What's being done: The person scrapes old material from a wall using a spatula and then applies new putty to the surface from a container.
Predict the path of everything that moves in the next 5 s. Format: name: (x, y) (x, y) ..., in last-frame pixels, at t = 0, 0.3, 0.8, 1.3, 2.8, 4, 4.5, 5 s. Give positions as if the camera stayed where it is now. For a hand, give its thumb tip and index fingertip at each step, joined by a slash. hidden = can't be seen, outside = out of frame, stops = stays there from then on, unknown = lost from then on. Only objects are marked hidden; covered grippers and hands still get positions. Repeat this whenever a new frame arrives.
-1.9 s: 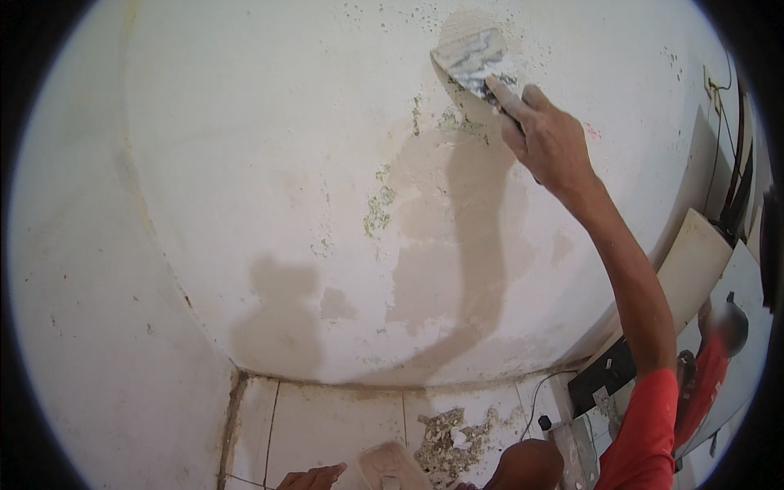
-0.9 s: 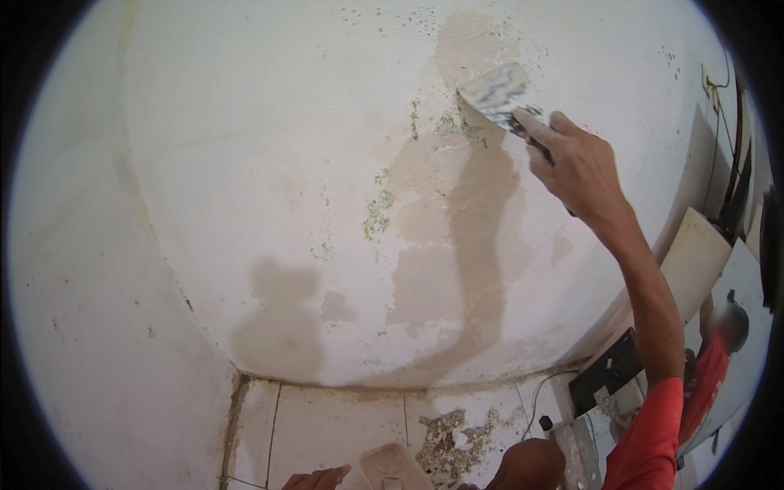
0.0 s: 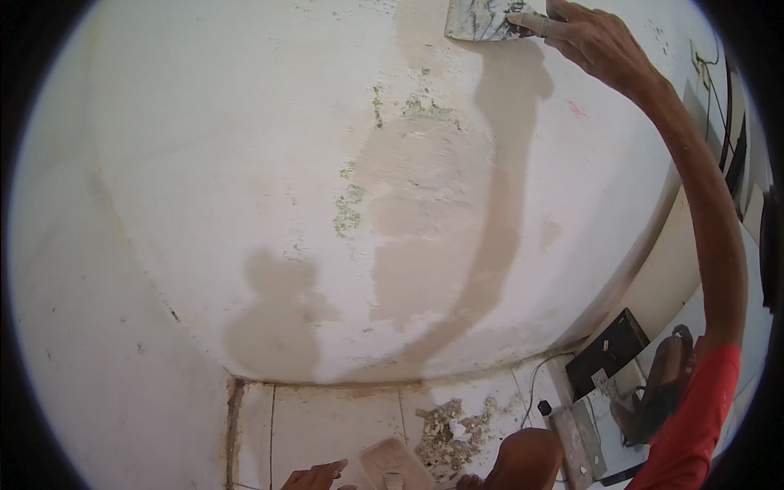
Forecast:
wide putty knife with black handle: (502, 18) (552, 67) (491, 52) (462, 74) (501, 33) (531, 103) (465, 412) (435, 445)
right hand: (553, 32)/(518, 22) (583, 98)/(559, 72) (512, 91)/(504, 58) (510, 106)/(474, 76) (515, 85)/(510, 47) (545, 151)/(537, 110) (482, 421)/(476, 415) (444, 455)/(438, 456)

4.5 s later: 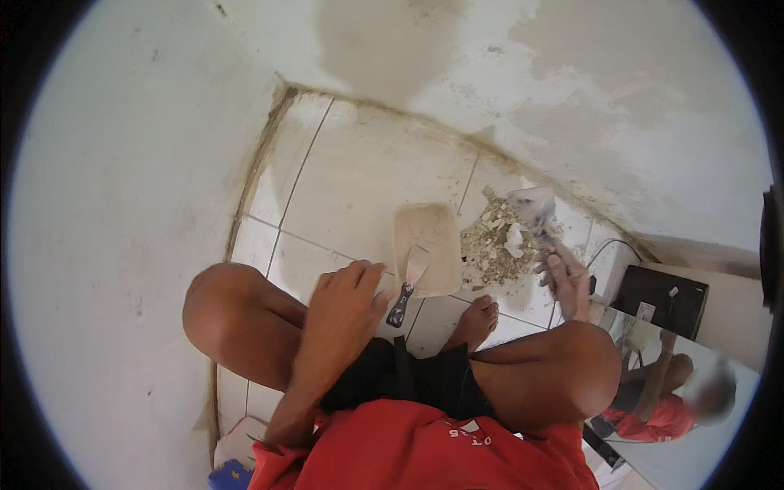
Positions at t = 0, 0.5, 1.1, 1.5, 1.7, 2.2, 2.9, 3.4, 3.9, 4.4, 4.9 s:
wide putty knife with black handle: (541, 233) (483, 247) (479, 255) (485, 252) (487, 252) (463, 284) (477, 271) (487, 217) (466, 115) (468, 39) (463, 62)
narrow putty knife with dark handle: (408, 285) (414, 286) (416, 287) (416, 287) (408, 283) (403, 281) (404, 286) (395, 303) (366, 290) stops
left hand: (384, 301)/(375, 277) (402, 309)/(396, 293) (402, 300)/(404, 285) (402, 301)/(397, 285) (391, 306)/(385, 287) (378, 303)/(382, 283) (386, 304)/(381, 288) (392, 305)/(382, 264) (390, 372)/(405, 328) (388, 408)/(407, 365) (379, 398)/(396, 353)
right hand: (552, 259)/(547, 245) (485, 265)/(478, 262) (479, 269)/(470, 268) (484, 269)/(475, 265) (486, 269)/(477, 266) (482, 290)/(473, 289) (488, 294)/(489, 270) (501, 250)/(504, 217) (490, 145)/(490, 113) (492, 60)/(498, 44) (492, 92)/(498, 77)

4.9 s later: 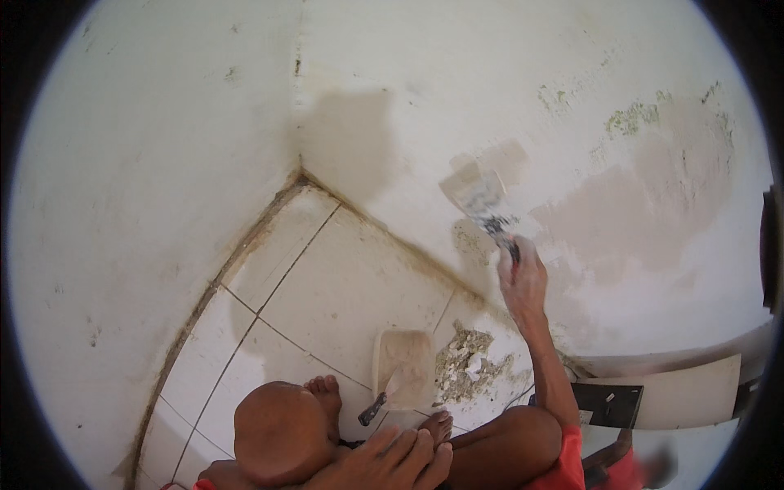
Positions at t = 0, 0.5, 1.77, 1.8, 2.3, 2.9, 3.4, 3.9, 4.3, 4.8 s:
wide putty knife with black handle: (490, 218) (498, 217) (509, 197) (511, 207) (503, 220) (470, 218) (499, 207) (505, 228) (474, 210) (495, 184)
right hand: (506, 248)/(513, 236) (513, 243)/(520, 226) (524, 241)/(522, 208) (523, 246)/(522, 214) (494, 261)/(510, 224) (467, 258)/(475, 223) (497, 241)/(505, 210) (491, 265)/(506, 231) (465, 250)/(478, 215) (476, 230)/(495, 191)

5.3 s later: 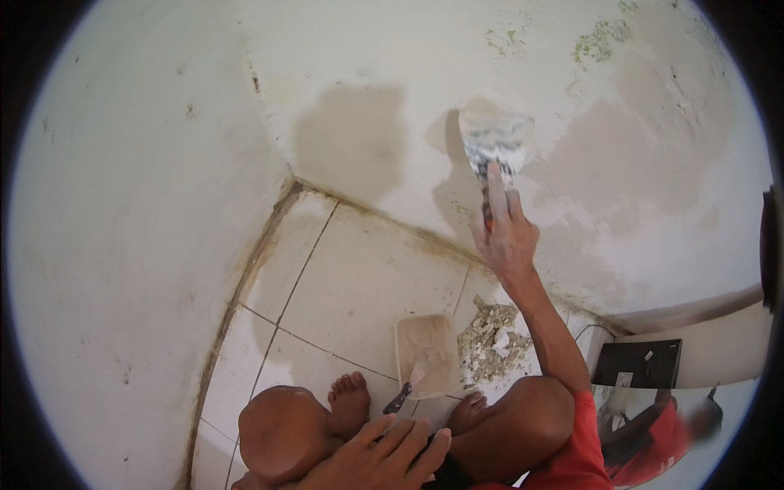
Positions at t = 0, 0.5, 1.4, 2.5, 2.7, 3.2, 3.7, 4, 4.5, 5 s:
wide putty knife with black handle: (494, 162) (472, 205) (515, 201) (499, 337) (496, 346) (485, 352) (492, 359) (471, 377) (466, 378) (476, 379)
narrow putty knife with dark handle: (408, 386) (408, 386) (408, 386) (417, 384) (414, 381) (427, 368) (409, 384) (411, 380) (415, 386) (408, 378)
left hand: (425, 476)/(440, 436) (421, 479)/(431, 442) (418, 469)/(431, 432) (408, 403)/(398, 389) (406, 400)/(398, 385) (415, 385)/(413, 372) (389, 404)/(383, 385) (384, 398)/(386, 384) (387, 395)/(393, 387) (381, 391)/(386, 381)
right hand: (477, 215)/(488, 168) (478, 245)/(476, 206) (527, 240)/(518, 206) (505, 361)/(497, 350) (504, 369)/(496, 359) (491, 371)/(484, 360) (502, 374)/(491, 369) (492, 381)/(482, 388) (485, 382)/(475, 390) (494, 383)/(484, 391)

